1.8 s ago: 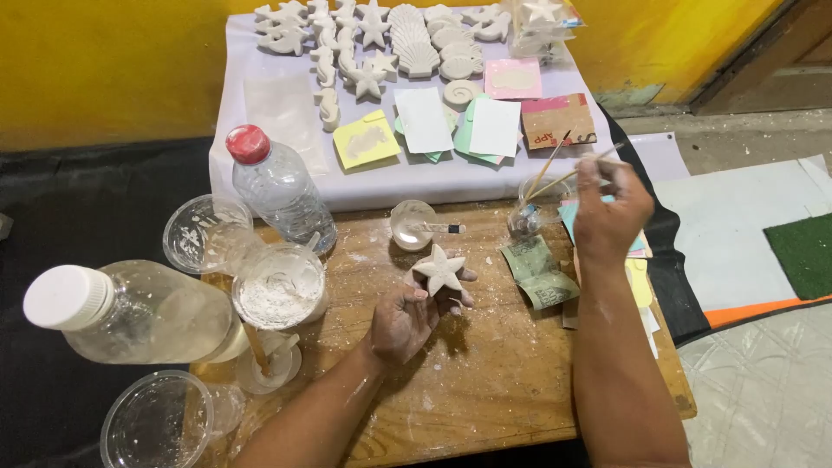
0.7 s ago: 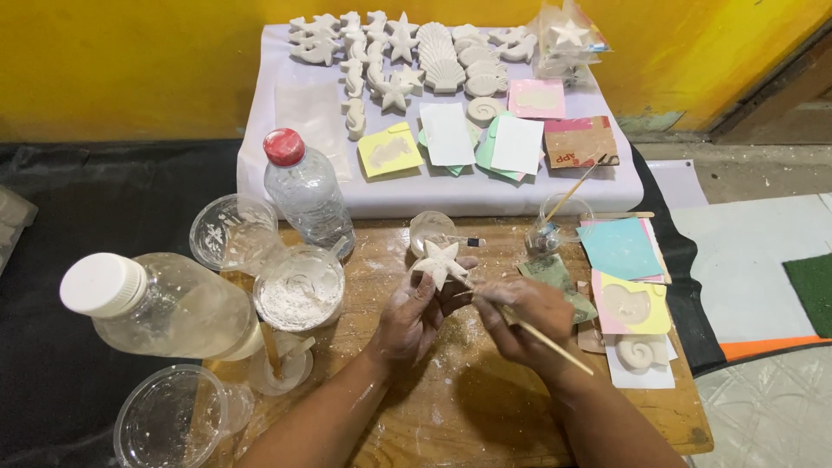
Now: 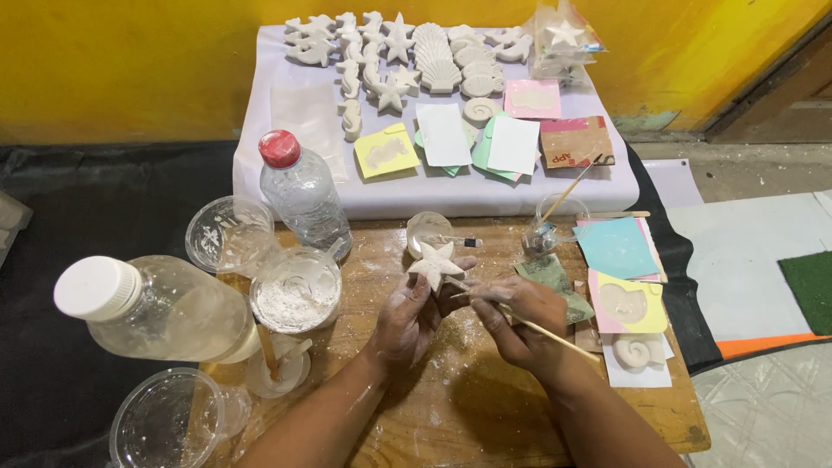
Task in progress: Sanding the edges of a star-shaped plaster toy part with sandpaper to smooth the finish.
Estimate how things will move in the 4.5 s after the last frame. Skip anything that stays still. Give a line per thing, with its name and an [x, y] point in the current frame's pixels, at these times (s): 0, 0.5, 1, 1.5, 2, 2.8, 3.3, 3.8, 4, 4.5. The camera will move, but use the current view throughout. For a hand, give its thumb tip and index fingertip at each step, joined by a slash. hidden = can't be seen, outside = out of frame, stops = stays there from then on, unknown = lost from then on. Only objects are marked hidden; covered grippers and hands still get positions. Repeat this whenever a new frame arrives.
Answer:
thin wooden stick: [525, 321] [519, 324] [537, 329] [538, 330] [536, 329] [526, 336] [524, 341] [541, 337] [543, 339] [519, 344]
right hand: [475, 299]/[475, 301] [467, 302]/[469, 306] [486, 303]/[485, 305] [488, 303]/[488, 306] [483, 302]/[482, 305] [473, 311]/[472, 317] [475, 317]/[471, 321] [491, 306]/[490, 303] [490, 312]/[492, 310] [471, 313]/[466, 311]

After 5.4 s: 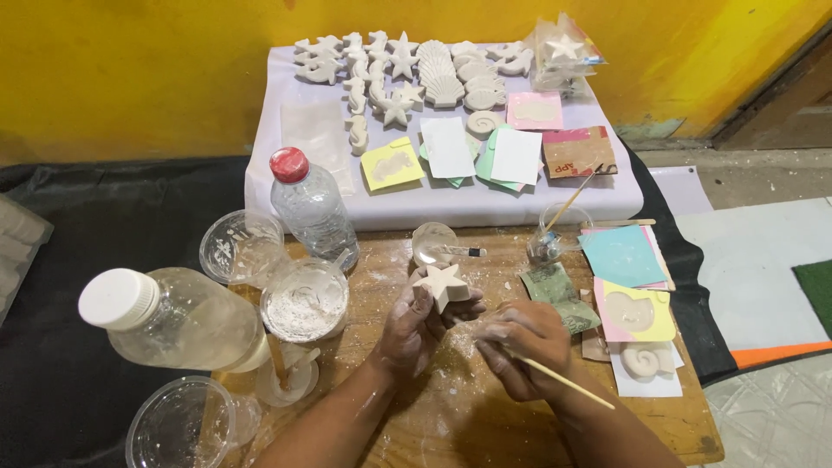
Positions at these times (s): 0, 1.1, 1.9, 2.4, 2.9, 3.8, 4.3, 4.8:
thin wooden stick: [536, 365] [523, 349] [527, 352] [532, 357] [552, 355] [536, 343] [531, 349] [546, 346]
left hand: [428, 291]/[448, 266] [407, 272]/[435, 253] [421, 281]/[440, 258] [420, 295]/[444, 260] [423, 299]/[434, 271] [431, 306]/[443, 263] [425, 307]/[444, 264] [424, 307]/[444, 263]
right hand: [480, 341]/[480, 344] [473, 321]/[472, 324] [475, 324]/[474, 328] [480, 336]/[479, 339] [499, 325]/[495, 324] [485, 314]/[488, 319] [479, 325]/[479, 325] [495, 316]/[494, 326]

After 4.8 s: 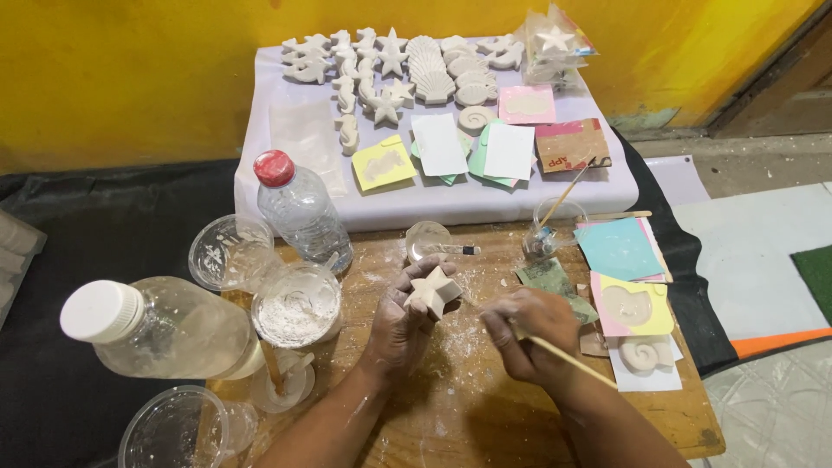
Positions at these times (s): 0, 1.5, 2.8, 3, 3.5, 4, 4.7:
thin wooden stick: [541, 343] [538, 341] [560, 319] [557, 319] [540, 323] [544, 330] [549, 333]

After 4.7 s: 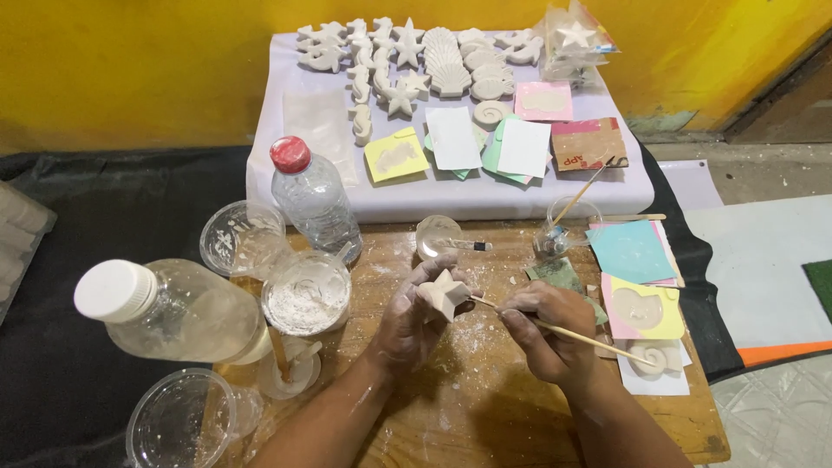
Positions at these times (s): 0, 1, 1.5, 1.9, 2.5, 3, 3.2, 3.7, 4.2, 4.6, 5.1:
white plaster star: [445, 294] [450, 274] stops
thin wooden stick: [562, 331] [540, 337] [560, 338] [557, 338] [559, 333] [561, 339] [560, 339] [560, 335] [566, 331] [559, 337] [554, 340]
left hand: [420, 295]/[456, 258] [437, 291]/[445, 252] [446, 295]/[444, 260] [447, 301]/[449, 256] [445, 301]/[449, 256] [438, 293]/[449, 252] stops
right hand: [507, 313]/[504, 316] [501, 320]/[499, 320] [512, 309]/[509, 305] [509, 309]/[505, 317] [517, 304]/[512, 303] [510, 310]/[509, 319] [510, 309]/[508, 317] [514, 307]/[509, 311] [516, 300]/[514, 312] [513, 307]/[511, 317] [503, 331]/[496, 332]

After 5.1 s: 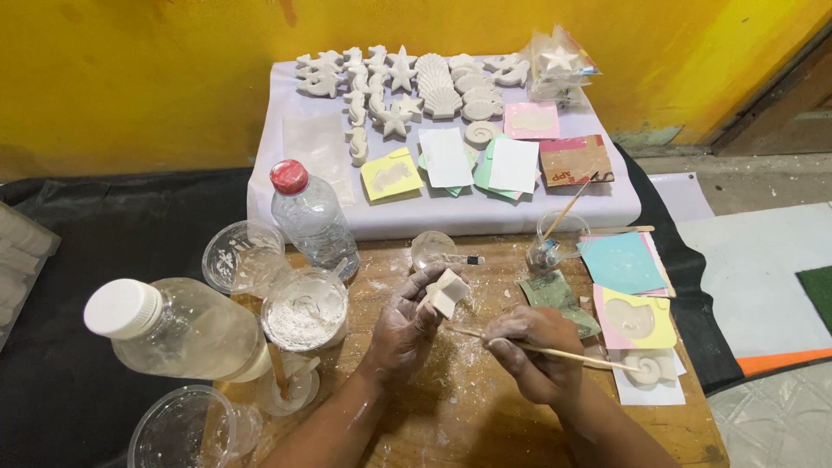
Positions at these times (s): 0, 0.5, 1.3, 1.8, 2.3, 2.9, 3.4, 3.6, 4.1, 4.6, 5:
thin wooden stick: [542, 350] [548, 345] [548, 348] [564, 343] [513, 369] [525, 362] [542, 364] [534, 369] [537, 367] [537, 371] [544, 357]
left hand: [428, 310]/[443, 269] [436, 313]/[442, 269] [441, 322]/[447, 269] [436, 324]/[442, 262] [446, 324]/[443, 264] [444, 321]/[445, 264] [448, 322]/[443, 268] [447, 325]/[435, 266] [448, 325]/[428, 266] [446, 334]/[433, 266] [448, 338]/[432, 263]
right hand: [494, 342]/[487, 344] [498, 329]/[495, 334] [495, 326]/[492, 324] [512, 312]/[510, 322] [463, 334]/[467, 327] [473, 337]/[475, 343] [493, 338]/[491, 341] [479, 337]/[478, 336] [482, 336]/[481, 337] [481, 342]/[476, 343] [490, 335]/[484, 331]

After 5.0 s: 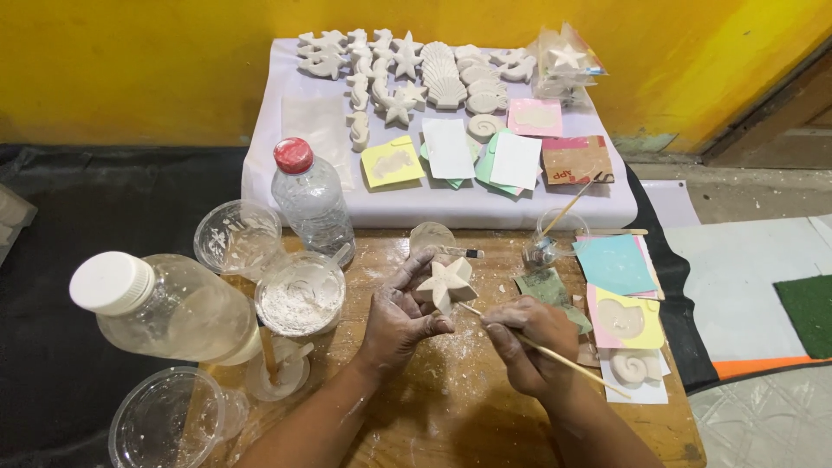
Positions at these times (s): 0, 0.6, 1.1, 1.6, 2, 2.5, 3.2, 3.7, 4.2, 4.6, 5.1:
white plaster star: [446, 282] [447, 285] [447, 285] [445, 282] [444, 281] [442, 281] [454, 289] [461, 296] stops
thin wooden stick: [545, 351] [543, 344] [549, 341] [554, 354] [559, 355] [556, 351] [548, 342] [570, 329] [570, 325] [561, 335] [540, 353]
left hand: [448, 328]/[432, 253] [451, 331]/[438, 254] [449, 330]/[437, 255] [450, 325]/[436, 255] [449, 318]/[433, 255] [450, 318]/[431, 256] [463, 334]/[434, 260] [469, 328]/[439, 263] stops
right hand: [491, 327]/[485, 323] [490, 333]/[484, 336] [498, 330]/[489, 332] [501, 328]/[497, 328] [508, 320]/[499, 322] [503, 319]/[497, 320] [499, 333]/[491, 335] [507, 310]/[503, 316] [513, 309]/[509, 329] [502, 319]/[498, 333] [484, 330]/[483, 338]

